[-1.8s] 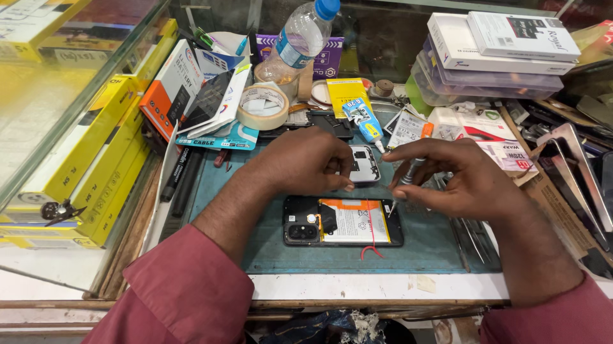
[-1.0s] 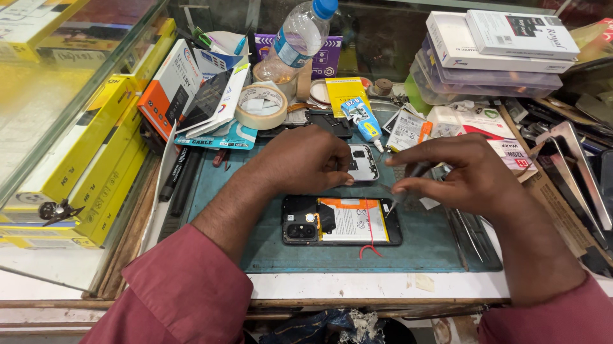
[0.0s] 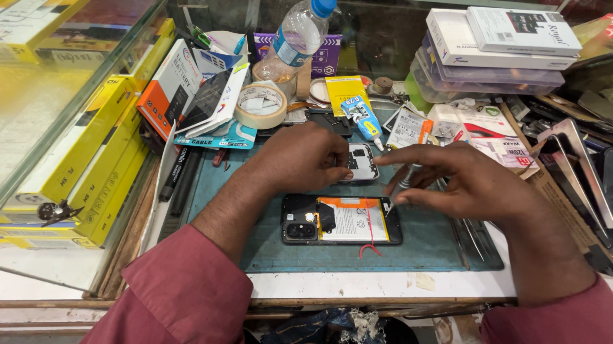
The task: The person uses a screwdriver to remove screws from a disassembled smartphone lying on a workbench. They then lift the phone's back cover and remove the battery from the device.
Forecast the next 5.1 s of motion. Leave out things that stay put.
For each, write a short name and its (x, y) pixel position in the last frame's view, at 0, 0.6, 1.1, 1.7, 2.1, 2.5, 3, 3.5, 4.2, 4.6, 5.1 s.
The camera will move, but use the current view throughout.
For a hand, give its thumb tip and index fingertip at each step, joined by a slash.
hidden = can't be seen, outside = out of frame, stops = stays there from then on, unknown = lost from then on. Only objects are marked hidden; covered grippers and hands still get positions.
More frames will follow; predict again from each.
grey precision screwdriver: (405, 180) (403, 181) (409, 136) (387, 143) (394, 141) (397, 140) (396, 143) (414, 139) (408, 202) (412, 210) (409, 213)
left hand: (345, 180)/(337, 171) (345, 181)/(337, 172) (342, 175)/(335, 166) (332, 170)/(332, 164) (347, 175)/(345, 164) (344, 171)/(345, 162) (342, 173)/(344, 164) (338, 172)/(345, 163) (341, 189)/(338, 178) (341, 186)/(338, 177) (341, 184)/(337, 176)
right hand: (401, 201)/(377, 159) (395, 206)/(373, 164) (402, 149)/(407, 102) (384, 159)/(385, 120) (389, 154)/(396, 115) (390, 154)/(398, 114) (389, 157)/(396, 117) (402, 154)/(413, 104) (409, 220)/(386, 187) (426, 227)/(393, 190) (400, 231)/(384, 183)

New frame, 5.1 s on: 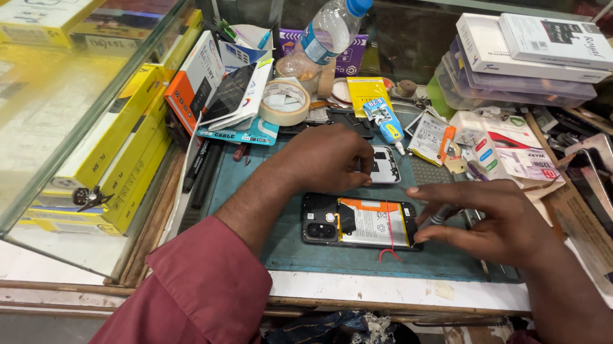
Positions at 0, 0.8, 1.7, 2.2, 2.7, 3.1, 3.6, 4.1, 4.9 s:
grey precision screwdriver: (434, 219) (441, 220) (437, 221) (472, 172) (438, 155) (420, 154) (427, 155) (428, 158) (429, 159)
left hand: (364, 185)/(361, 176) (359, 171)/(355, 163) (360, 173)/(356, 165) (358, 166)/(355, 157) (360, 194)/(360, 138) (357, 198)/(356, 143) (364, 182)/(368, 151) (374, 174)/(370, 166) (372, 174)/(375, 167)
right hand: (422, 236)/(410, 187) (436, 236)/(422, 189) (439, 241)/(417, 196) (457, 182)/(470, 133) (434, 167)/(446, 129) (418, 159)/(428, 148) (427, 162)/(440, 149) (427, 167)/(442, 153) (430, 168)/(442, 153)

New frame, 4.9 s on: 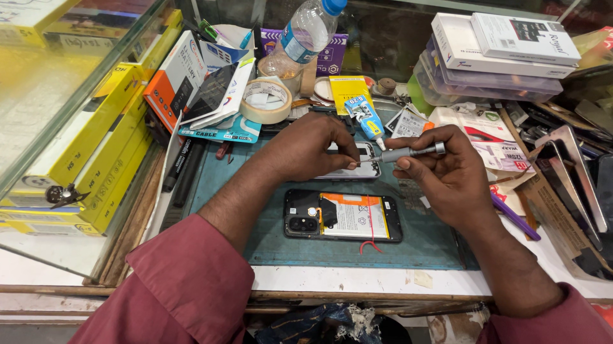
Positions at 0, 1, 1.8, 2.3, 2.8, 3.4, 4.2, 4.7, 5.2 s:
grey precision screwdriver: (406, 152) (419, 169) (419, 172) (418, 171) (419, 172) (431, 166) (429, 171) (425, 174) (423, 176)
left hand: (352, 168)/(355, 161) (341, 176)/(348, 170) (343, 176)/(348, 169) (342, 176)/(347, 169) (342, 175)/(349, 168) (357, 178)/(362, 173) (367, 185)/(376, 181) (369, 190)/(374, 187) (369, 192)/(371, 187)
right hand: (407, 161)/(418, 145) (413, 179)/(414, 142) (410, 188)/(414, 145) (409, 187)/(420, 150) (410, 186)/(415, 150) (414, 176)/(436, 137) (415, 180)/(445, 162) (413, 184)/(441, 165) (407, 188)/(436, 164)

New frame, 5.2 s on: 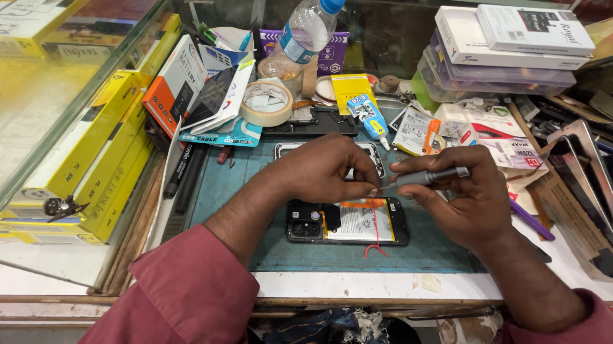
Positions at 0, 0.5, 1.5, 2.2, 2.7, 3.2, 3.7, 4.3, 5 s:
grey precision screwdriver: (424, 178) (442, 168) (424, 182) (424, 180) (423, 181) (424, 180) (423, 181) (444, 161) (444, 164)
left hand: (370, 195)/(372, 190) (365, 183)/(365, 173) unknown
right hand: (409, 189)/(438, 165) (422, 181)/(453, 143) (410, 199)/(417, 162) (415, 193)/(406, 136) (414, 198)/(403, 150) (413, 195)/(401, 144) (410, 196)/(399, 141) (429, 174)/(445, 124) (427, 173)/(457, 129)

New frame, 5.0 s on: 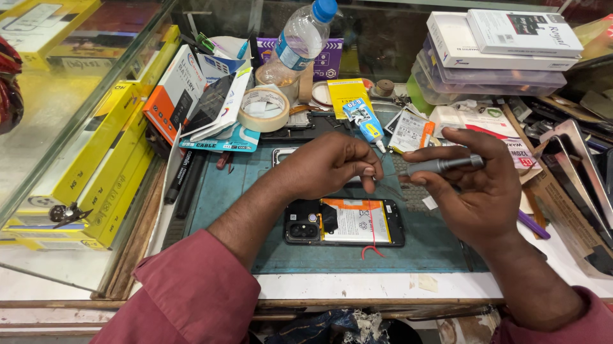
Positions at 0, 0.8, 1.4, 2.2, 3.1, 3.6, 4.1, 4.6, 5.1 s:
grey precision screwdriver: (437, 166) (426, 169) (438, 172) (422, 206) (421, 213) (420, 216) (423, 215) (419, 203) (418, 209)
left hand: (375, 171)/(378, 176) (379, 169)/(380, 179) (362, 164)/(364, 155) (344, 175)/(350, 169) (344, 176)/(345, 168) (343, 177)/(349, 171) (340, 166)/(343, 158) (341, 157)/(353, 151) (344, 158)/(350, 155)
right hand: (421, 175)/(447, 132) (415, 181)/(437, 146) (428, 186)/(437, 140) (413, 229)/(397, 193) (420, 234)/(399, 204) (421, 234)/(400, 206) (422, 237)/(402, 208) (412, 226)/(396, 183) (412, 231)/(394, 194)

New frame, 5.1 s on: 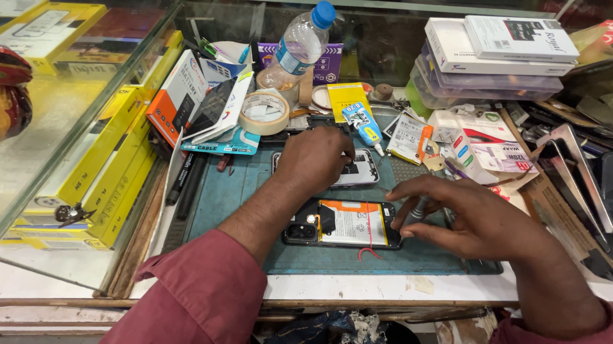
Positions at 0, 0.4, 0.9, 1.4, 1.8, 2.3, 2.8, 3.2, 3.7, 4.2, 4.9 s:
grey precision screwdriver: (416, 212) (421, 205) (435, 181) (440, 170) (433, 169) (429, 169) (426, 173) (440, 187) (426, 193) (424, 193) (419, 197)
left hand: (343, 162)/(349, 158) (345, 160)/(346, 155) (375, 169)/(365, 163) (376, 180)/(381, 179) (379, 180)/(383, 185) (378, 180)/(383, 184) (379, 185)/(383, 184) (347, 139)/(344, 134) (342, 143)/(338, 142) (342, 145)/(338, 144) (343, 150)/(341, 147)
right hand: (409, 235)/(391, 198) (409, 227)/(396, 182) (416, 195)/(423, 150) (421, 179)/(448, 136) (416, 180)/(438, 139) (416, 181)/(434, 141) (415, 185)/(430, 141) (430, 198)/(426, 160) (414, 208)/(407, 172) (412, 207)/(405, 171) (416, 214)/(400, 172)

